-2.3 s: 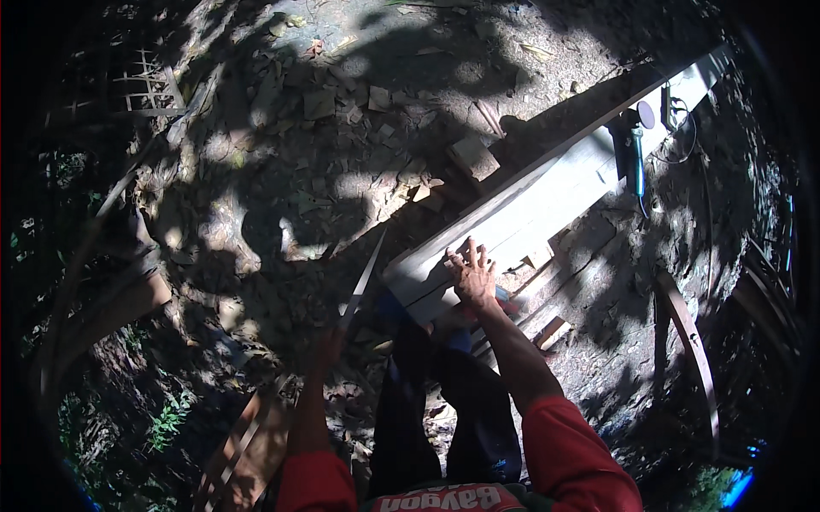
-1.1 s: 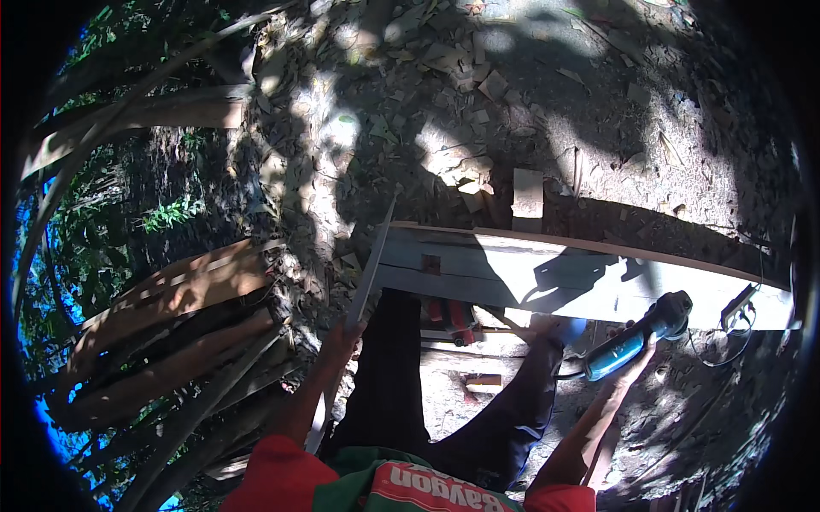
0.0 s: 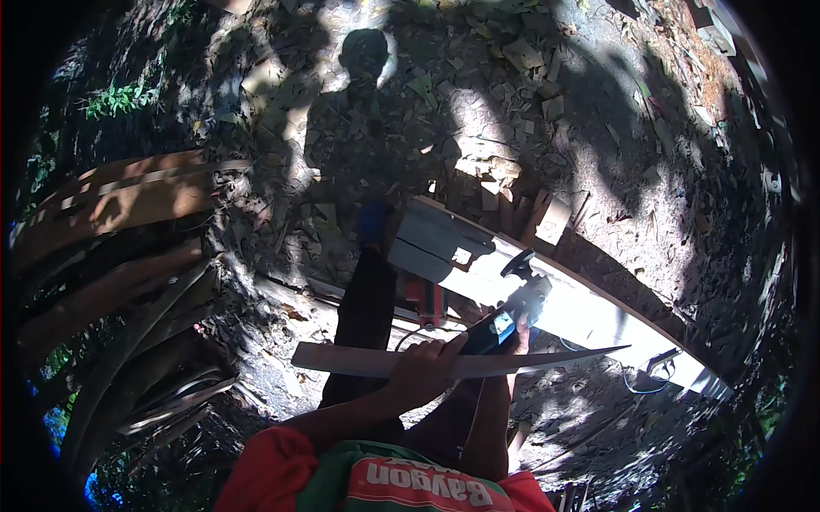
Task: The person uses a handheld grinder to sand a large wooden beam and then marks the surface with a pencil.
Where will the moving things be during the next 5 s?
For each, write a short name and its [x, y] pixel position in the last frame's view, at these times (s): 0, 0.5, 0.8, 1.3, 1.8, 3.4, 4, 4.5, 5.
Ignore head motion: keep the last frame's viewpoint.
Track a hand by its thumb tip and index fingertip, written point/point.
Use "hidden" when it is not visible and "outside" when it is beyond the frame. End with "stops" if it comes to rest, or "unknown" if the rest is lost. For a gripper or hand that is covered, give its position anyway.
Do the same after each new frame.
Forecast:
teal handheld angle grinder: [502, 323] [499, 339] [499, 328] [476, 266] [457, 256] [520, 285] [453, 252] [499, 278] [438, 251]
long thin wooden strip: [468, 366] [461, 383] [479, 381] [317, 320] [333, 341] [338, 341] stops
left hand: [457, 378]/[464, 336] [454, 388]/[465, 354] [456, 391]/[459, 355] [323, 344]/[306, 350] [338, 362]/[328, 373] stops
right hand: [525, 319]/[512, 305] [522, 328]/[502, 323] [516, 320]/[496, 314] [470, 251]/[484, 245] [449, 240]/[473, 232] [524, 269]/[528, 260] [449, 231]/[468, 229] [496, 254]/[505, 253] [429, 233]/[456, 225]

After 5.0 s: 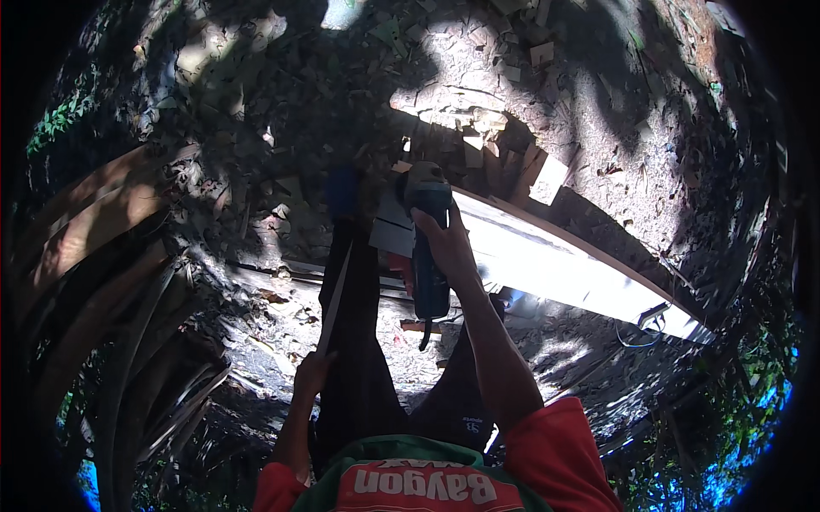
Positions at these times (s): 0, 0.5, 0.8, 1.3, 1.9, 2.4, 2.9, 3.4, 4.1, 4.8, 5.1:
teal handheld angle grinder: [429, 237] [481, 257] [507, 271] [430, 243] [485, 263] [513, 269] [433, 244] [497, 267] [448, 239] [496, 258] [459, 251]
left hand: [336, 355]/[321, 360] [334, 353]/[319, 359] [334, 352]/[319, 359] [336, 354]/[321, 359] [336, 352]/[320, 358] [334, 351]/[319, 358] [336, 353]/[319, 357] [335, 352]/[320, 360] [331, 352]/[317, 360] [326, 349]/[314, 357] [322, 346]/[311, 353]
right hand: [416, 215]/[443, 197] [474, 234]/[488, 221] [504, 245]/[509, 238] [416, 221]/[444, 201] [478, 242]/[497, 227] [512, 247]/[519, 236] [417, 221]/[446, 203] [492, 243]/[506, 232] [435, 215]/[459, 203] [490, 236]/[504, 226] [453, 222]/[479, 209]

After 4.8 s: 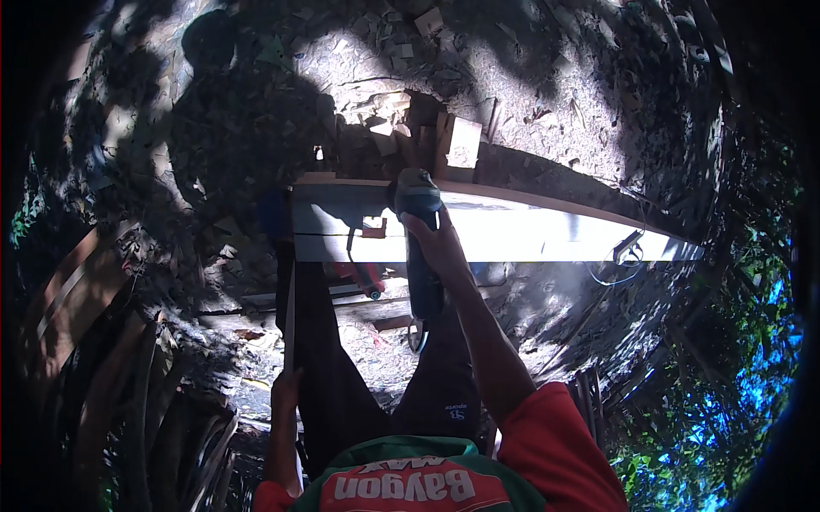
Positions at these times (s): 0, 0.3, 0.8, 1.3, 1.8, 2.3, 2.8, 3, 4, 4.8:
teal handheld angle grinder: [422, 238] [384, 242] [494, 247] [434, 245] [524, 250] [583, 282] [561, 336] [616, 357] [566, 247] [567, 259]
long thin wooden strip: [290, 343] [286, 340] [289, 345] [281, 340] [281, 338] [282, 335] [274, 335] [274, 337] [261, 339] [192, 217]
left hand: [302, 370]/[295, 380] [297, 368]/[291, 377] [299, 368]/[294, 377] [292, 366]/[287, 375] [292, 362]/[285, 372] [294, 360]/[286, 368] [291, 357]/[277, 366] [289, 357]/[273, 365] [275, 366]/[275, 354] [198, 251]/[202, 256]
right hand: [406, 218]/[424, 204] [362, 216]/[392, 195] [481, 237]/[488, 216] [417, 224]/[439, 204] [515, 231]/[524, 214] [593, 275]/[581, 268] [575, 332]/[557, 324] [626, 371]/[614, 343] [550, 246]/[573, 250] [473, 281]/[500, 276]

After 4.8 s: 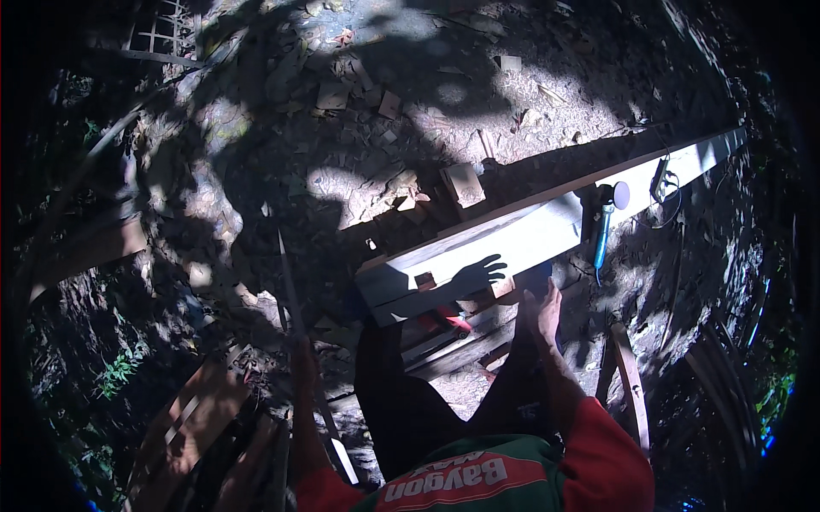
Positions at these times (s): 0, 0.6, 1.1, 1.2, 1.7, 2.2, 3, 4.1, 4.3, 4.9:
long thin wooden strip: [296, 320] [404, 240] [430, 214] [435, 215] [468, 206] [470, 209] [474, 205] [473, 210] stops
left hand: [307, 341]/[312, 345] [398, 278]/[382, 270] [413, 240]/[399, 233] [420, 237]/[406, 229] [456, 224]/[442, 206] [455, 225]/[440, 208] [460, 222]/[446, 205] [466, 224]/[449, 207] stops
right hand: [528, 292]/[552, 278] [336, 337]/[348, 321] [428, 350]/[434, 343] [436, 363]/[443, 359] [434, 356]/[446, 364] [433, 355]/[446, 362] stops

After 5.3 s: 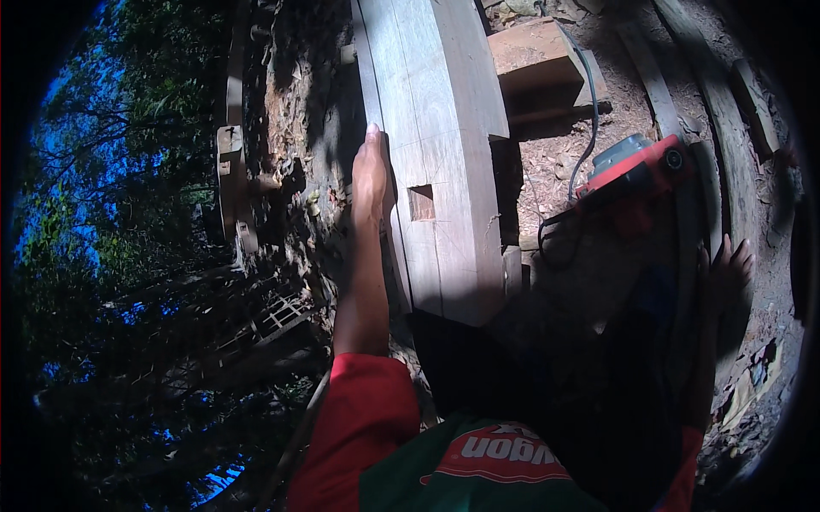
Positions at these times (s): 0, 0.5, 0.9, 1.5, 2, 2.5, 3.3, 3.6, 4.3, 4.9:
long thin wooden strip: [374, 118] [380, 116] [368, 123] [390, 139] [381, 120] [377, 100] [372, 99] [383, 136] [379, 115] [395, 135]
left hand: [374, 126]/[382, 140] [367, 131]/[380, 123] [358, 142]/[369, 135] [371, 143]/[386, 148] [365, 141]/[374, 142] [365, 138]/[375, 129] [358, 156]/[368, 156] [356, 140]/[375, 130] [374, 138]/[389, 133] [407, 171]/[402, 172]
right hand: [709, 246]/[731, 232] [719, 242]/[738, 232] [581, 55]/[568, 32] [308, 120]/[323, 123] [313, 96]/[327, 98] [308, 39]/[324, 42] [319, 167]/[341, 160] [327, 240]/[351, 228] [352, 196]/[366, 190] [382, 134]/[383, 116]

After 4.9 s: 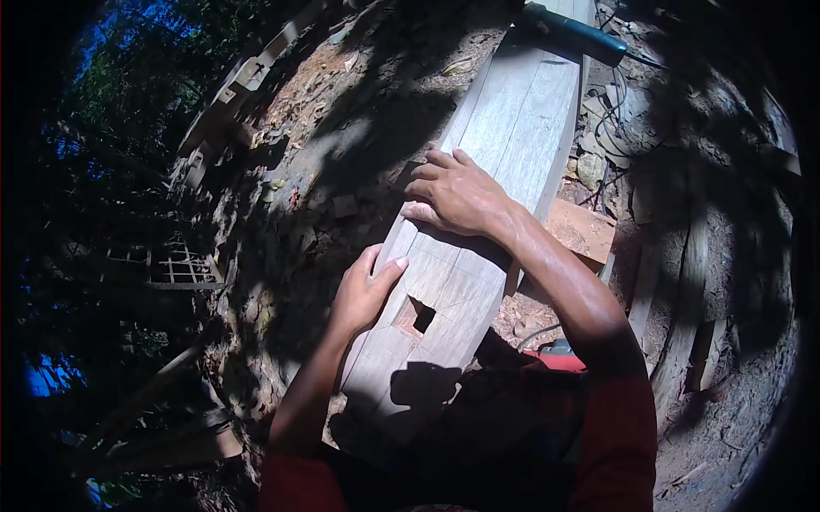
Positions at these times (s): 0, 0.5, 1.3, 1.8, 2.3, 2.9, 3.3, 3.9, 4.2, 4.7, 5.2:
long thin wooden strip: [413, 215] [414, 196] [412, 197] [413, 196] [410, 207] [393, 230] [393, 232] [402, 206] [416, 209] [451, 246] [484, 155]
left hand: [403, 260]/[391, 250] [404, 258]/[392, 248] [405, 257]/[393, 245] [404, 258]/[392, 247] [407, 256]/[395, 249] [344, 221]/[366, 229] [374, 236]/[384, 243] [371, 236]/[381, 249] [371, 259]/[388, 268] [417, 294]/[408, 286] [439, 310]/[426, 289]
right hand: [408, 212]/[416, 190] [406, 226]/[413, 191] [407, 225]/[412, 186] [408, 225]/[413, 190] [410, 225]/[415, 187] [400, 205]/[414, 170] [385, 205]/[398, 170] [415, 159]/[435, 135] [435, 166]/[463, 138] [437, 206]/[491, 172] [446, 213]/[487, 176]

